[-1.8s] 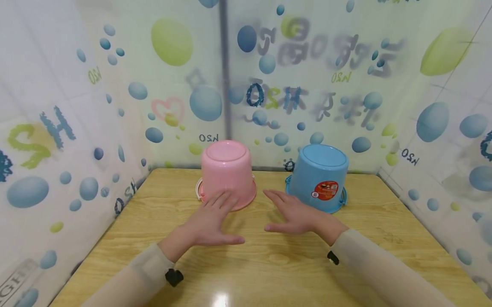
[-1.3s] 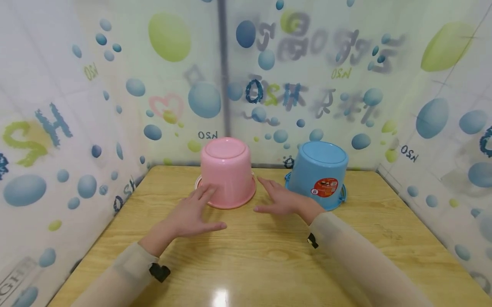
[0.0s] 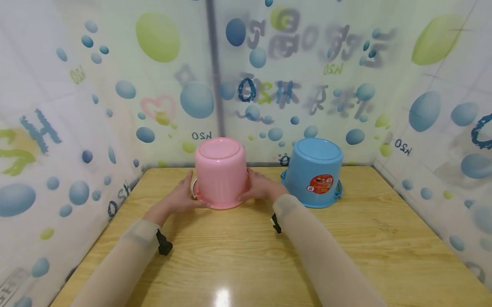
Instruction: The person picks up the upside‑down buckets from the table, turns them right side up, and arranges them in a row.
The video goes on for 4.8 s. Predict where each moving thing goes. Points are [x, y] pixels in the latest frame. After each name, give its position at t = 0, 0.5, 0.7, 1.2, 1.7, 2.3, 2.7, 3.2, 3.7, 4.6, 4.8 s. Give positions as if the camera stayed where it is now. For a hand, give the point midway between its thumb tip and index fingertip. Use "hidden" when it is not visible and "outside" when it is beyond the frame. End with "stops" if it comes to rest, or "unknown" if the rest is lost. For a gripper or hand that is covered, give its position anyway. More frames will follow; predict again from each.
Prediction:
pink plastic bucket: [221, 173] [222, 173] [221, 173] [221, 174] [222, 168] [224, 162] [224, 159] [226, 160] [225, 168] stops
left hand: [197, 187] [203, 185] [202, 186] [200, 183] [197, 179] [197, 176] [197, 173] [195, 171] [194, 173] [193, 166] [191, 166]
right hand: [237, 182] [234, 185] [233, 186] [238, 185] [239, 180] [241, 174] [244, 170] [246, 164] [244, 163] [251, 157] [253, 156]

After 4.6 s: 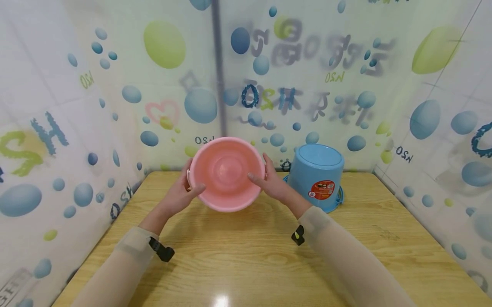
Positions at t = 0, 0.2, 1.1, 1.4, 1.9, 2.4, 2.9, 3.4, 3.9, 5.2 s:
left hand: [196, 169] [194, 169] [196, 168] [196, 166] [195, 162] [195, 158] [193, 157] [193, 156] [192, 157] [219, 179]
right hand: [253, 161] [255, 160] [251, 165] [251, 162] [249, 159] [248, 155] [246, 153] [246, 152] [247, 151] [265, 188]

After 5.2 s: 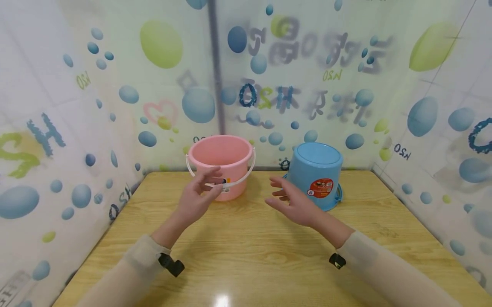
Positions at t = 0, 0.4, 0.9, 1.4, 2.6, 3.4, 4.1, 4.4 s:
blue plastic bucket: [314, 177] [314, 177] [314, 177] [314, 177] [313, 178] [318, 175] [317, 168] [316, 161]
left hand: [217, 179] [247, 195] [270, 203] [283, 200] [288, 189] [289, 189] [287, 181] [286, 174]
right hand: [264, 187] [281, 197] [312, 212] [332, 205] [327, 200] [331, 198] [333, 191] [332, 186]

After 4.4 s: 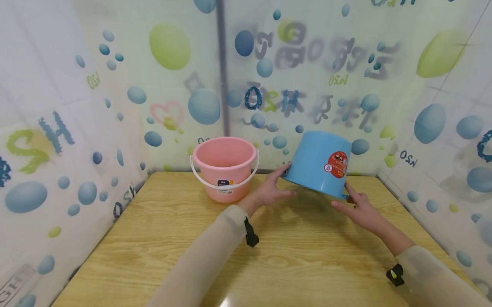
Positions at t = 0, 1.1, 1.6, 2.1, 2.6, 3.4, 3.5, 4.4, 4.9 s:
blue plastic bucket: [320, 165] [311, 175] [307, 173] [306, 174] [304, 180] [305, 186] [305, 186] [305, 179] [305, 176]
left hand: [289, 177] [279, 164] [278, 165] [274, 167] [276, 164] [280, 166] [280, 166] [279, 159] [279, 157]
right hand: [336, 191] [329, 178] [334, 178] [332, 178] [333, 174] [334, 174] [334, 174] [333, 166] [332, 164]

